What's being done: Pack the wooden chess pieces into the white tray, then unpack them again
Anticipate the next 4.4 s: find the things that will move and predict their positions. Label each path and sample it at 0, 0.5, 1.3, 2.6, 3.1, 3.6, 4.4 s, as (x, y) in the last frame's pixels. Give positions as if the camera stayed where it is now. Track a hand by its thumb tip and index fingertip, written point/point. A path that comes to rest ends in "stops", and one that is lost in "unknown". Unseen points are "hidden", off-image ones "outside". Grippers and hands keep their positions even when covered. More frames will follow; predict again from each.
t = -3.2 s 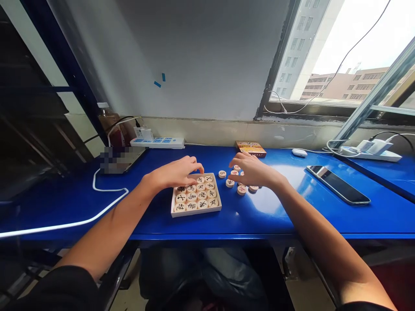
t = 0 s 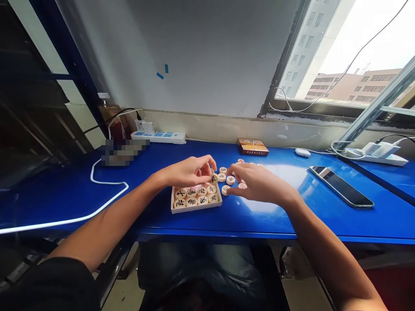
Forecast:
round wooden chess piece with black character: (211, 189) (211, 189) (211, 189) (211, 189) (213, 188) (214, 177) (231, 180)
left hand: (212, 180)/(215, 173) (207, 174)/(212, 173) (203, 181)/(203, 177) unknown
right hand: (228, 193)/(228, 181) (237, 188)/(243, 182) (221, 170)/(218, 161) (213, 164)/(213, 164) (209, 188)/(208, 185) (216, 180)/(213, 174) (180, 187)/(184, 187)

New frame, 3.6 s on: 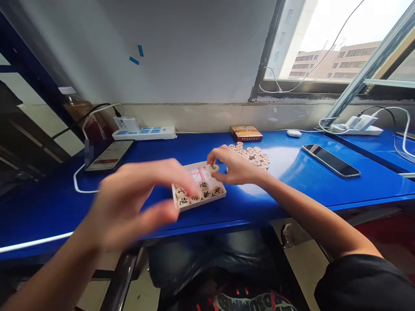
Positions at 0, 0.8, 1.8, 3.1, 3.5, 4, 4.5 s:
wooden chess piece with black horse character: (193, 188) (193, 188) (193, 188) (193, 188) (219, 160) (240, 168) (240, 168)
round wooden chess piece with black character: (214, 168) (230, 169) hidden hidden hidden hidden hidden
right hand: (215, 171)/(212, 165) (178, 184)/(182, 183) (203, 186)/(197, 183) (196, 183)/(194, 175) (222, 163)/(216, 158) (196, 189)/(191, 184) (184, 185)/(183, 182)

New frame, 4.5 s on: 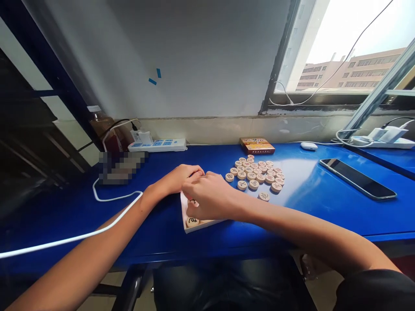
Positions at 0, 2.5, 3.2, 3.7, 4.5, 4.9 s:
wooden chess piece with black advisor character: (194, 203) (242, 184) stops
right hand: (195, 202)/(194, 198) (248, 158)/(249, 156) (251, 158)/(250, 155) (266, 198)/(253, 199) (255, 157)/(249, 156) (263, 192)/(252, 185)

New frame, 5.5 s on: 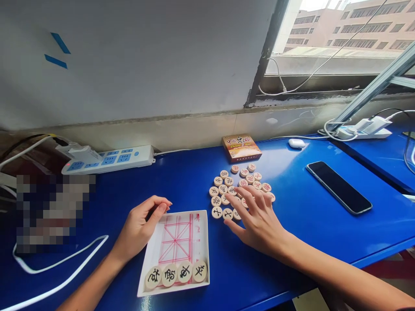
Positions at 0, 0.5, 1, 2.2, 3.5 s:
wooden chess piece with black chariot character: (184, 272) (184, 272) (184, 272) (184, 272) (210, 292)
wooden chess piece with black soldier character: (199, 271) (199, 271) hidden (229, 226) (227, 223)
left hand: (167, 205)/(169, 207) (168, 206)/(171, 209) (174, 219)/(178, 220) (174, 222)/(177, 221) (175, 223)/(178, 223)
right hand: (227, 216)/(226, 197) (226, 216)/(229, 191) outside/(192, 290) (229, 248)/(214, 235) outside

